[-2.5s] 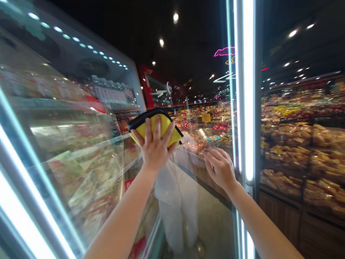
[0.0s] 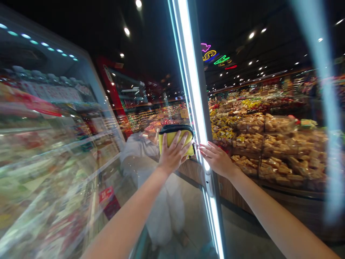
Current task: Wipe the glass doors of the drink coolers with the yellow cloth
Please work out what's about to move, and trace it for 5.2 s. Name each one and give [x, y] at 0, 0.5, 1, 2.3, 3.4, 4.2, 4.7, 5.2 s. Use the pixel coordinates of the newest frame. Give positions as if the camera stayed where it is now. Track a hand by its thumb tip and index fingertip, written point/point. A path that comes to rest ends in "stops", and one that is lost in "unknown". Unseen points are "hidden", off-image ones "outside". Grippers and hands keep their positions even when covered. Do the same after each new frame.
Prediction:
yellow cloth with black trim: [176, 141] [179, 159] [181, 162] [197, 106] [189, 58] [205, 149] [203, 122] [189, 155]
left hand: [187, 155]/[194, 143] [186, 171]/[194, 161] [188, 173]/[196, 164] [203, 116]/[210, 115] [201, 78]/[206, 61] [209, 160]/[217, 154] [207, 136]/[215, 127] [197, 165]/[201, 155]
right hand: [203, 155]/[197, 155] [206, 158]/[199, 155] [211, 161]/[203, 159] [207, 163]/[202, 163] [212, 163]/[201, 156] [220, 187]/[209, 176] [221, 182]/[210, 170] [223, 187]/[212, 175]

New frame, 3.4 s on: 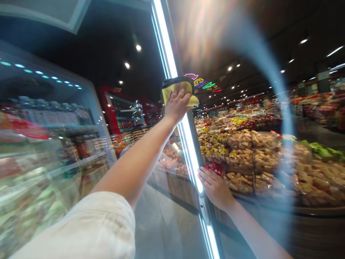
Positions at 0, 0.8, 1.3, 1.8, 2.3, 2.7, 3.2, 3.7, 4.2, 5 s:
yellow cloth with black trim: [179, 94] [198, 169] [194, 144] [183, 177] [177, 195] [157, 196] [145, 218] [135, 224] [121, 245] outside
left hand: [190, 107]/[193, 96] [203, 180]/[209, 174] [198, 156]/[205, 148] [192, 187]/[195, 175] [183, 203]/[192, 192] [168, 204]/[171, 188] [154, 226]/[157, 206] [145, 237]/[147, 214] outside/[135, 236] outside
right hand: [206, 183]/[194, 176] [217, 211]/[205, 198] [217, 204]/[205, 191] [219, 209]/[207, 197] [207, 208]/[198, 196] [205, 209]/[197, 194] [190, 213]/[181, 197] [176, 221]/[166, 206] [147, 240]/[131, 225] outside

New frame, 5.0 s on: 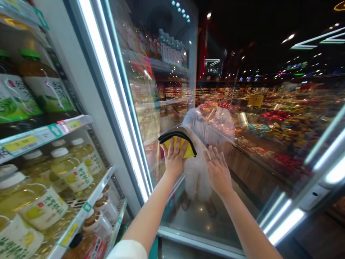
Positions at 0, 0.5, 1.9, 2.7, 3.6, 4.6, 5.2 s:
yellow cloth with black trim: [177, 145] [157, 148] [143, 153] [109, 94] [110, 97] [149, 150] [152, 165]
left hand: [183, 156]/[185, 144] [170, 158]/[165, 145] [144, 159]/[150, 150] [118, 104]/[123, 90] [116, 107]/[122, 92] [153, 163]/[155, 147] [158, 172]/[156, 156]
right hand: [210, 165]/[204, 151] [198, 165]/[192, 152] [186, 172]/[181, 160] [178, 156]/[171, 144] [178, 158]/[171, 144] [182, 157]/[178, 144] [194, 176]/[190, 162]

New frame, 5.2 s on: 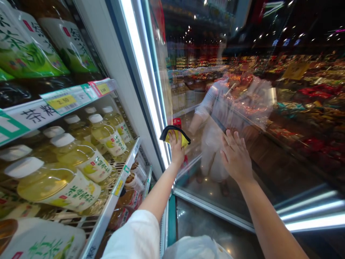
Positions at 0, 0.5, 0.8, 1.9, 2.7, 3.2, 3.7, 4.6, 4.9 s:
yellow cloth with black trim: [175, 137] [177, 147] [172, 126] [211, 147] [247, 160] [285, 168] [304, 169] [295, 186] [313, 190]
left hand: [180, 144]/[179, 129] [180, 152]/[178, 137] [180, 139]/[178, 124] [211, 154]/[221, 152] [250, 167]/[264, 165] [285, 175]/[309, 176] [300, 179]/[329, 180] [292, 193]/[316, 200] [307, 199]/[336, 208]
right hand: [222, 150]/[220, 136] [226, 154]/[221, 139] [226, 157]/[222, 143] [242, 172]/[235, 157] [297, 204]/[284, 184] [334, 228]/[318, 206] outside/[328, 217] outside/[331, 240] outside/[323, 240]

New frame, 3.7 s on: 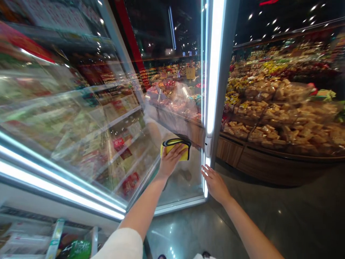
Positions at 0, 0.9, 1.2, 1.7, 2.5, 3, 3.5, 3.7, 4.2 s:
yellow cloth with black trim: [176, 150] [185, 161] [192, 158] [149, 144] [167, 158] [155, 157] [131, 172] [138, 178] [122, 184]
left hand: [177, 157]/[187, 149] [184, 167]/[195, 163] [191, 166]/[203, 162] [159, 157]/[161, 146] [172, 169]/[177, 158] [166, 165]/[163, 154] [148, 170]/[134, 166] [151, 173]/[134, 170] [135, 178]/[118, 179]
right hand: [209, 180]/[198, 171] [217, 193]/[205, 184] [211, 196]/[200, 187] [209, 189]/[198, 176] [208, 175]/[197, 168] [192, 166]/[182, 160] [180, 169]/[170, 165] [172, 172]/[162, 168] [151, 181]/[144, 175]

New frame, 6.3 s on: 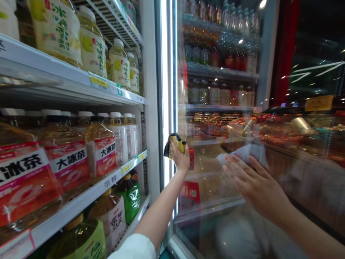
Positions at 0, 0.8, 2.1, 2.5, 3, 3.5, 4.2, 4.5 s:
yellow cloth with black trim: [175, 147] [191, 135] [264, 174] [289, 169] outside outside outside outside
left hand: [186, 145]/[174, 138] [207, 139]/[199, 125] [254, 189]/[254, 163] [269, 187]/[268, 160] [304, 202]/[309, 174] [313, 212]/[335, 192] outside outside
right hand: [239, 183]/[223, 169] [257, 187]/[240, 174] [261, 192]/[262, 169] [288, 191]/[276, 168] [336, 204]/[321, 185] [330, 207]/[327, 177] outside outside

